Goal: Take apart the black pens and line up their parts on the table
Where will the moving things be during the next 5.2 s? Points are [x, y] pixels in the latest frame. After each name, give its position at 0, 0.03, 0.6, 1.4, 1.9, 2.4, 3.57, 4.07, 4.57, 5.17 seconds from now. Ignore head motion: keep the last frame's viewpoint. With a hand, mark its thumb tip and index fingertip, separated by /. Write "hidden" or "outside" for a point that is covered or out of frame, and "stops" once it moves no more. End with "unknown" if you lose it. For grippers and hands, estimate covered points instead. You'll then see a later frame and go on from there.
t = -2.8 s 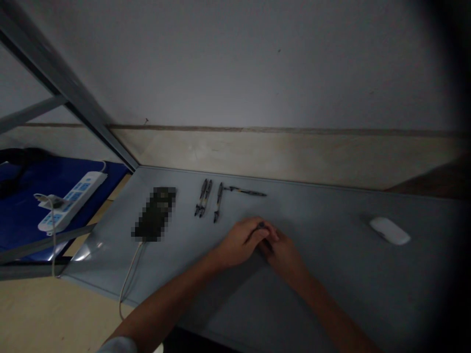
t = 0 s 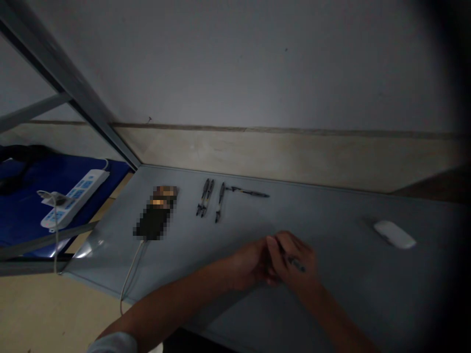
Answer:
black pen: [291, 261] [292, 258] [287, 248] [284, 250] [281, 254] [255, 230] [216, 195] [218, 200] [217, 205] [217, 205]
left hand: [285, 240]/[283, 260] [286, 240]/[281, 261] [286, 240]/[274, 261] [286, 244]/[273, 262] [260, 212]/[263, 232] [247, 200]/[244, 215] [214, 198]/[212, 200] [210, 196]/[206, 190] [155, 250]/[151, 234] [154, 249]/[144, 235]
right hand: [270, 241]/[276, 250] [271, 240]/[278, 251] [269, 235]/[274, 248] [268, 235]/[269, 247] [265, 240]/[263, 232] [249, 241]/[248, 228] [255, 236]/[250, 227] unknown

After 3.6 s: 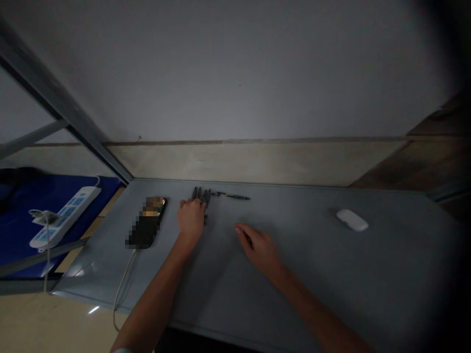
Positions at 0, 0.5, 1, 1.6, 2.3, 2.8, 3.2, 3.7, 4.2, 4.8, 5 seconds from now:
black pen: [232, 196] [232, 196] [232, 196] [232, 196] [232, 196] [232, 196] [236, 198] [250, 216] [251, 216] [255, 216] [256, 218]
left hand: [201, 204]/[200, 206] [197, 201]/[194, 197] [148, 257]/[144, 242] [147, 256]/[137, 244] [159, 227]/[149, 216] [217, 222]/[221, 215] [232, 200]/[234, 198] [241, 218]/[247, 215] [245, 217]/[244, 218] [246, 219]/[247, 221] [251, 225]/[250, 221]

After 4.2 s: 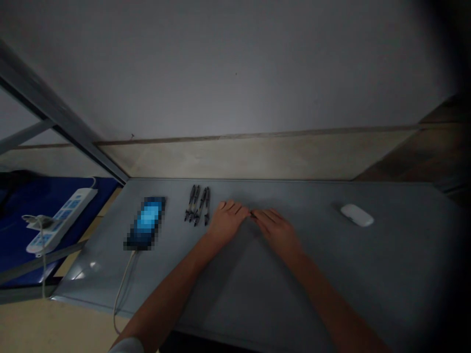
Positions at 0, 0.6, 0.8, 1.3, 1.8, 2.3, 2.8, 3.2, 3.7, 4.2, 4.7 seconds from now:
black pen: [252, 214] [255, 214] [256, 216] [255, 216] [258, 212] [274, 205] [273, 206] [267, 209] [277, 205] [270, 209] [266, 211]
black pen cap: hidden hidden hidden hidden [242, 215] [237, 209] [234, 207] [240, 212] stops
left hand: [246, 214]/[245, 215] [247, 217]/[248, 219] [252, 223]/[251, 219] [250, 220]/[247, 218] [247, 215]/[237, 219] [240, 207]/[233, 217] [237, 205]/[232, 217] [245, 212]/[245, 214] [243, 212]/[240, 214] stops
right hand: [253, 220]/[250, 215] [257, 215]/[256, 207] [261, 211]/[257, 211] [258, 213]/[256, 218] [261, 213]/[257, 209] [276, 204]/[270, 200] [274, 205]/[268, 201] [265, 209]/[259, 206] [276, 206]/[271, 205] [267, 209]/[262, 205] [264, 212]/[258, 208]

